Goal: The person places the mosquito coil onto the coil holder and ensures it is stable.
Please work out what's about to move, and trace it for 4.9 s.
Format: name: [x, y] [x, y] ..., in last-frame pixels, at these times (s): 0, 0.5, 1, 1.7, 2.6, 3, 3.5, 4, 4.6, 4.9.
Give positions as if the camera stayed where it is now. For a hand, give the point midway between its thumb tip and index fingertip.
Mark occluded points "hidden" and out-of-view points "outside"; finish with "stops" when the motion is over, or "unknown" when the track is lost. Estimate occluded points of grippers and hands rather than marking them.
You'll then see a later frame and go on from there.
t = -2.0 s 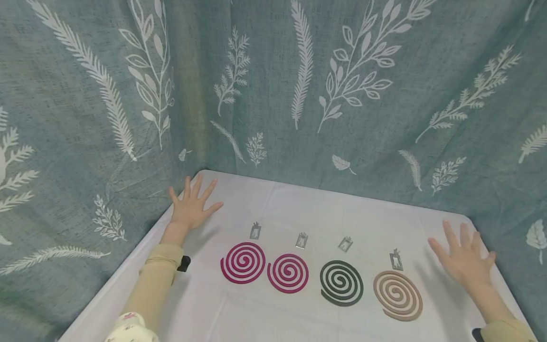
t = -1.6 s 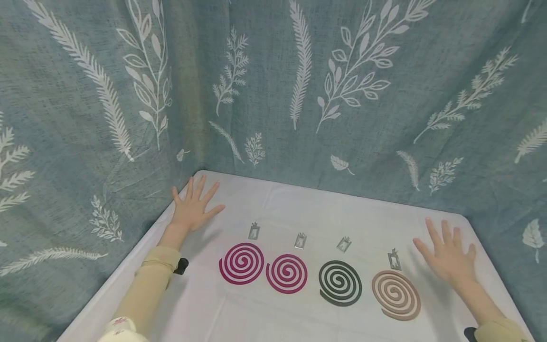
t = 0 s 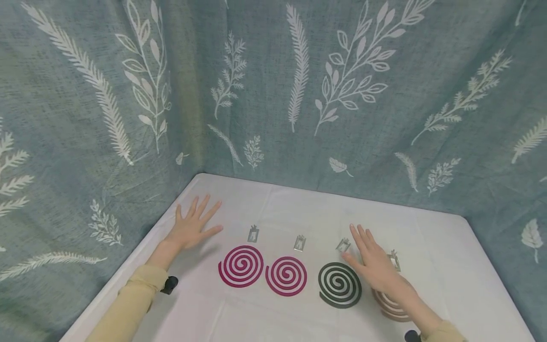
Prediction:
left hand: [212, 213] [219, 227] [221, 233] [223, 238] [221, 257] stops
right hand: [334, 237] [310, 242] [286, 253] [267, 261] [253, 263] stops

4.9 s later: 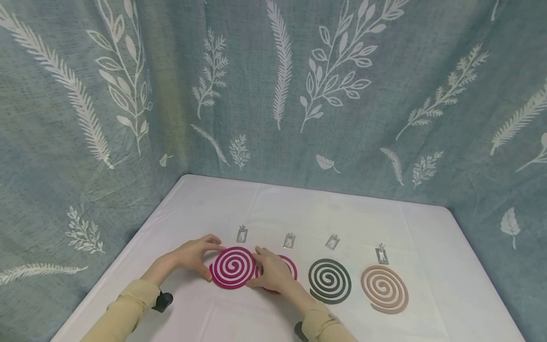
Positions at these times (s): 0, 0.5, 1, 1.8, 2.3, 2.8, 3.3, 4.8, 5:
magenta spiral mosquito coil: [233, 267] [233, 267] [233, 267] [236, 263] [237, 256] [236, 245] [236, 233] [244, 216] [244, 217]
left hand: [212, 261] [211, 261] [211, 262] [213, 259] [215, 254] [212, 244] [212, 232] [219, 216] [219, 217]

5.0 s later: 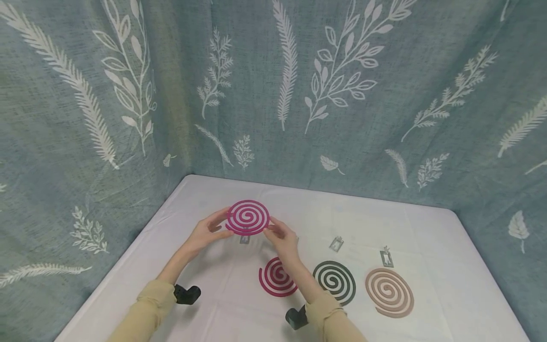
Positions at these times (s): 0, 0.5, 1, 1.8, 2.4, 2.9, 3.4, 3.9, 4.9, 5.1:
magenta spiral mosquito coil: [248, 218] [249, 219] [250, 221] [248, 226] [249, 227] [249, 228] stops
right hand: [257, 221] [258, 223] [258, 226] [255, 230] stops

